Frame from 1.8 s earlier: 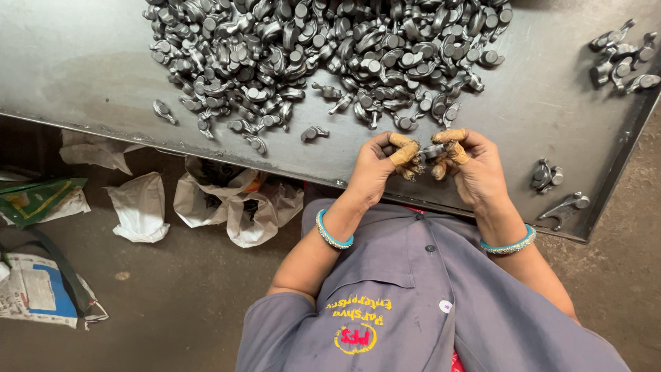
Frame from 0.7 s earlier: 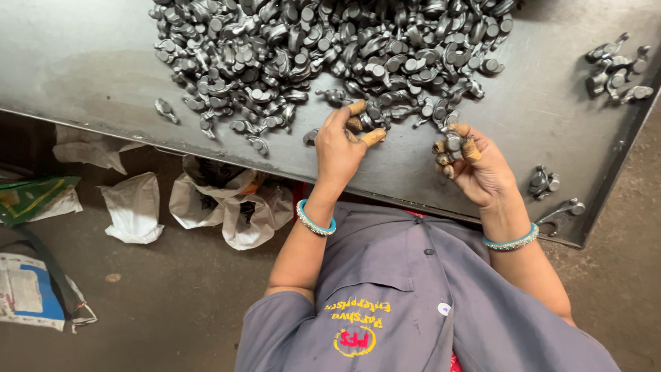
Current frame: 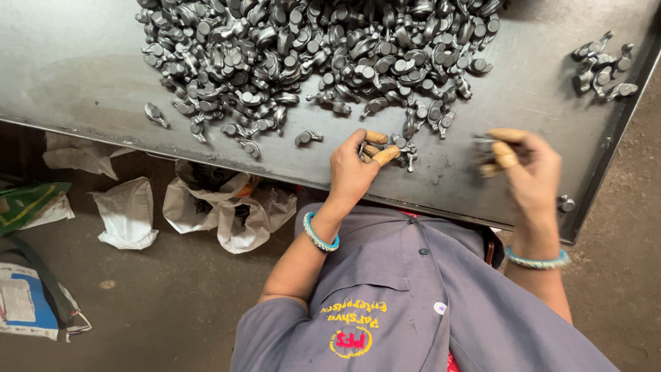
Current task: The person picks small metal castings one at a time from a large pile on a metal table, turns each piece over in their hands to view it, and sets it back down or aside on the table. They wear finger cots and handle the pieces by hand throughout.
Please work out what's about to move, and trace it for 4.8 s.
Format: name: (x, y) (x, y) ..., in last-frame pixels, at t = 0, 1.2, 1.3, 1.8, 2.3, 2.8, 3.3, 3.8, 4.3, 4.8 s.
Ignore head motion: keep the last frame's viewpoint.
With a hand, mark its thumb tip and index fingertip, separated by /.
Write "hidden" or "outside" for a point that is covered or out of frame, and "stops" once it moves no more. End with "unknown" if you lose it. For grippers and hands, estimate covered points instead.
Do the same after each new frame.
small metal casting: (485, 150) (459, 152) (461, 154) hidden hidden hidden hidden hidden hidden hidden
small metal casting: hidden hidden hidden hidden (434, 154) (456, 155) (513, 170) (460, 192) (500, 194) (539, 196)
small metal casting: hidden hidden hidden hidden hidden hidden (409, 162) (409, 162) (409, 162) (419, 171)
handful of metal castings: hidden hidden hidden (403, 174) (387, 164) (394, 164) (466, 185) (379, 190) (354, 172) (359, 171)
left hand: (396, 150)/(381, 141) (405, 154)/(378, 134) (405, 154)/(382, 140) (400, 153)/(416, 157) (411, 175)/(407, 131) (416, 171)/(415, 141) (475, 183)/(487, 161) (395, 185)/(403, 179) (376, 175)/(376, 148) (384, 176)/(380, 147)
right hand: (498, 144)/(494, 134) (462, 157)/(476, 144) (468, 160)/(478, 149) (441, 149)/(441, 133) (443, 166)/(441, 148) (453, 163)/(474, 149) (526, 178)/(524, 163) (449, 204)/(455, 193) (487, 197)/(488, 188) (424, 177)/(434, 163)

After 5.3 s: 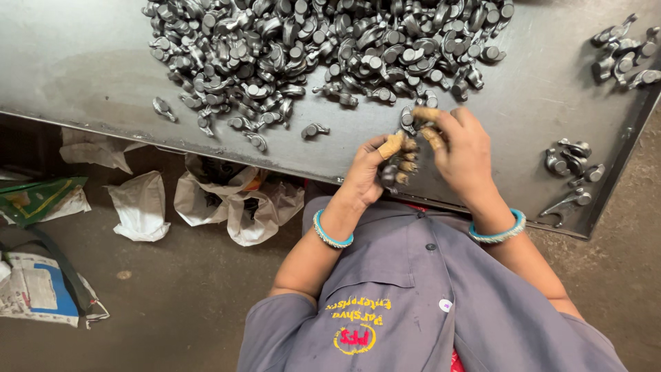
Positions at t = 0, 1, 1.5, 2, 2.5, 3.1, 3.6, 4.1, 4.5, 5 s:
small metal casting: (420, 123) (470, 154) (408, 162) hidden hidden hidden hidden hidden hidden hidden
small metal casting: hidden (430, 109) (430, 109) (436, 105) (459, 136) hidden hidden hidden hidden hidden
small metal casting: hidden (411, 133) (411, 133) (411, 133) (411, 133) (410, 148) (449, 143) hidden hidden hidden
small metal casting: (459, 91) (459, 91) (459, 91) (459, 91) (459, 91) (459, 91) (459, 91) (457, 96) (469, 115) (442, 135)
handful of metal castings: (389, 172) (384, 182) (394, 172) (378, 168) (391, 168) (365, 176) (377, 181) (399, 177) (394, 169) (417, 148)
left hand: (396, 137)/(408, 140) (393, 193)/(393, 174) (383, 140)/(406, 147) (387, 141)/(393, 125) (407, 145)/(416, 134) (384, 155)/(393, 145) (396, 161)/(402, 151) (393, 135)/(425, 147) (388, 132)/(422, 142) (420, 104)/(442, 105)
right hand: (425, 137)/(424, 119) (486, 152)/(473, 144) (438, 161)/(439, 149) (429, 113)/(441, 97) (472, 140)/(467, 124) (428, 149)/(417, 131) (453, 149)/(457, 133) (452, 108)/(460, 85) (479, 120)/(478, 107) (453, 130)/(466, 116)

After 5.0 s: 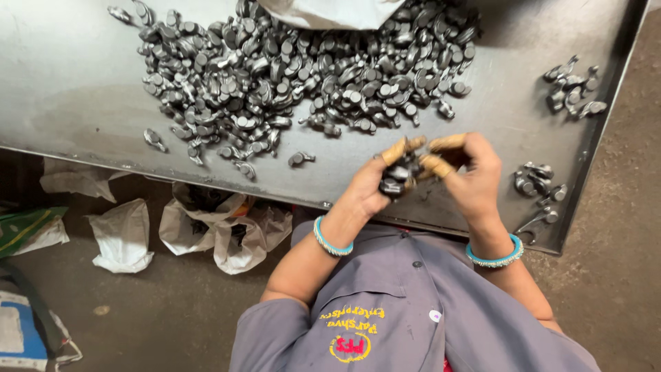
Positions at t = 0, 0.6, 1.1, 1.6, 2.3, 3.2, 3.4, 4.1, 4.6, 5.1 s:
handful of metal castings: (396, 176) (384, 28) hidden hidden hidden hidden hidden hidden hidden hidden
small metal casting: (444, 109) (434, 121) (407, 167) (392, 176) hidden hidden hidden hidden hidden hidden
small metal casting: hidden hidden hidden hidden (426, 160) (420, 194) (404, 190) (363, 192) (380, 190) hidden
small metal casting: hidden hidden hidden hidden hidden hidden hidden (442, 200) (460, 189) hidden
left hand: (396, 136)/(416, 136) (420, 34)/(412, 11) (391, 156)/(393, 156) (362, 137)/(332, 99) (398, 174)/(385, 138) (409, 201)/(413, 180) (394, 192)/(399, 180) (387, 198)/(383, 194) (401, 193)/(404, 187) (391, 176)/(414, 195)
right hand: (426, 159)/(437, 147) (439, 131)/(452, 120) (421, 166)/(419, 156) (378, 126)/(375, 99) (426, 168)/(433, 152) (432, 186)/(425, 191) (427, 185)/(423, 182) (427, 206)/(441, 194) (476, 181)/(457, 178) (431, 187)/(429, 175)

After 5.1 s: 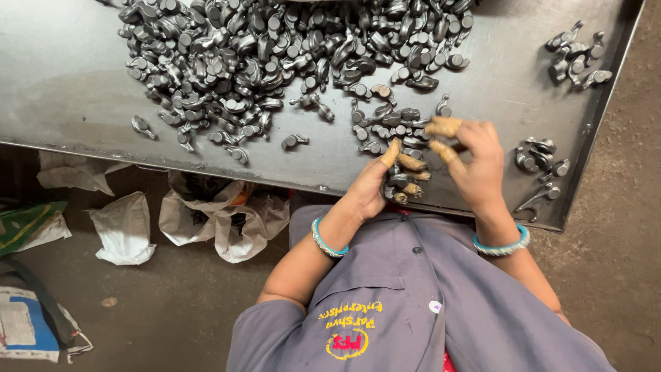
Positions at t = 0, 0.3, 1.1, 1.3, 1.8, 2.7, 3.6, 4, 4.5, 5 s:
small metal casting: hidden (436, 132) (445, 153) (447, 154) hidden hidden hidden hidden hidden hidden
small metal casting: hidden hidden hidden hidden (422, 159) (435, 166) (498, 150) (508, 156) hidden hidden
small metal casting: (443, 106) (443, 106) (443, 106) (443, 106) (443, 106) (443, 106) (443, 106) (443, 111) (465, 124) (431, 165)
handful of metal castings: (397, 181) (384, 181) (386, 179) (387, 183) (382, 183) (382, 180) (377, 184) (380, 185) stops
left hand: (392, 143)/(416, 162) (378, 141)/(400, 161) (373, 148)/(397, 164) (370, 147)/(397, 163) (371, 151)/(408, 160) (371, 151)/(407, 159) (376, 159)/(404, 161) (379, 159)/(406, 162) (375, 159)/(406, 162) (376, 158)/(411, 155)
right hand: (435, 151)/(433, 137) (438, 136)/(432, 125) (456, 160)/(469, 140) (457, 162)/(467, 142) (428, 169)/(427, 146) (441, 170)/(440, 154) (507, 155)/(510, 147) (429, 128)/(459, 106) (473, 120)/(463, 114) (445, 147)/(435, 139)

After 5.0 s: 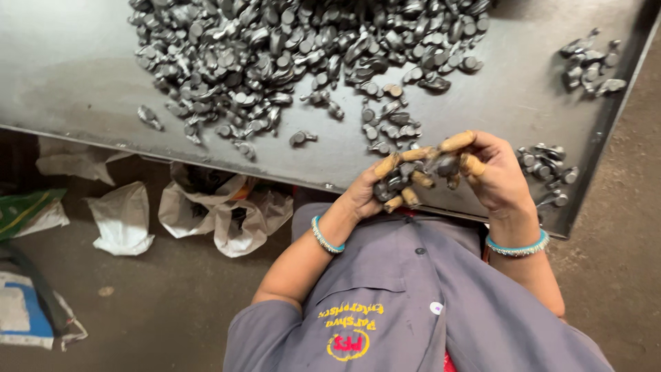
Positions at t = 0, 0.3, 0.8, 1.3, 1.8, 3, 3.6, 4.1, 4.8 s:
small metal casting: hidden (400, 120) (430, 137) hidden hidden hidden hidden hidden hidden
small metal casting: hidden hidden (407, 134) (409, 133) (449, 128) (455, 133) (529, 195) stops
small metal casting: hidden hidden hidden hidden (415, 150) (415, 150) (415, 150) (438, 149) (436, 182)
left hand: (389, 156)/(424, 155) (392, 162)/(418, 162) (387, 155)/(421, 157) (383, 159)/(417, 165) (383, 156)/(417, 164) (384, 153)/(417, 162) (375, 152)/(410, 165) (375, 153)/(409, 165) (382, 156)/(416, 167)
right hand: (461, 148)/(451, 139) (413, 129)/(417, 115) (449, 141)/(450, 132) (407, 140)/(406, 122) (463, 121)/(453, 113) (471, 135)/(472, 124) (439, 163)/(454, 152) (440, 158)/(443, 135) (447, 187)/(444, 167)

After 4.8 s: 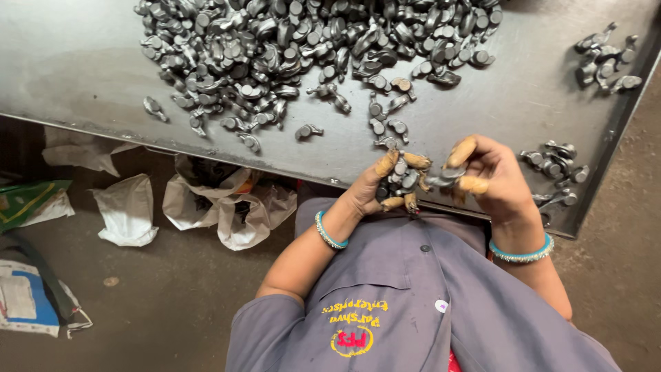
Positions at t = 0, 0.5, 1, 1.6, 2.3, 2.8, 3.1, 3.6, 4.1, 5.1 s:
handful of metal castings: (398, 180) (415, 142) hidden hidden hidden hidden hidden hidden hidden hidden
small metal casting: hidden hidden (426, 162) (460, 150) (428, 154) (371, 146) (391, 149) (396, 148) (398, 163) (395, 151)
small metal casting: hidden hidden hidden hidden hidden (430, 133) (464, 136) (494, 137) hidden hidden
small metal casting: hidden hidden hidden hidden hidden hidden hidden (427, 134) (426, 134) (441, 146)
left hand: (390, 150)/(425, 163) (403, 99)/(439, 102) outside (396, 150)/(389, 93) (401, 135)/(416, 136) (399, 143)/(397, 130) (420, 156)/(408, 120) (419, 149)/(410, 124) (398, 134)/(417, 149) (423, 150)/(422, 144)
right hand: (458, 183)/(455, 163) (462, 147)/(475, 129) (411, 172)/(425, 152) (471, 153)/(465, 129) (445, 152)/(441, 131) (465, 132)/(450, 119) (456, 148)/(465, 129) (513, 132)/(493, 125) (437, 141)/(439, 126) (458, 143)/(451, 129)

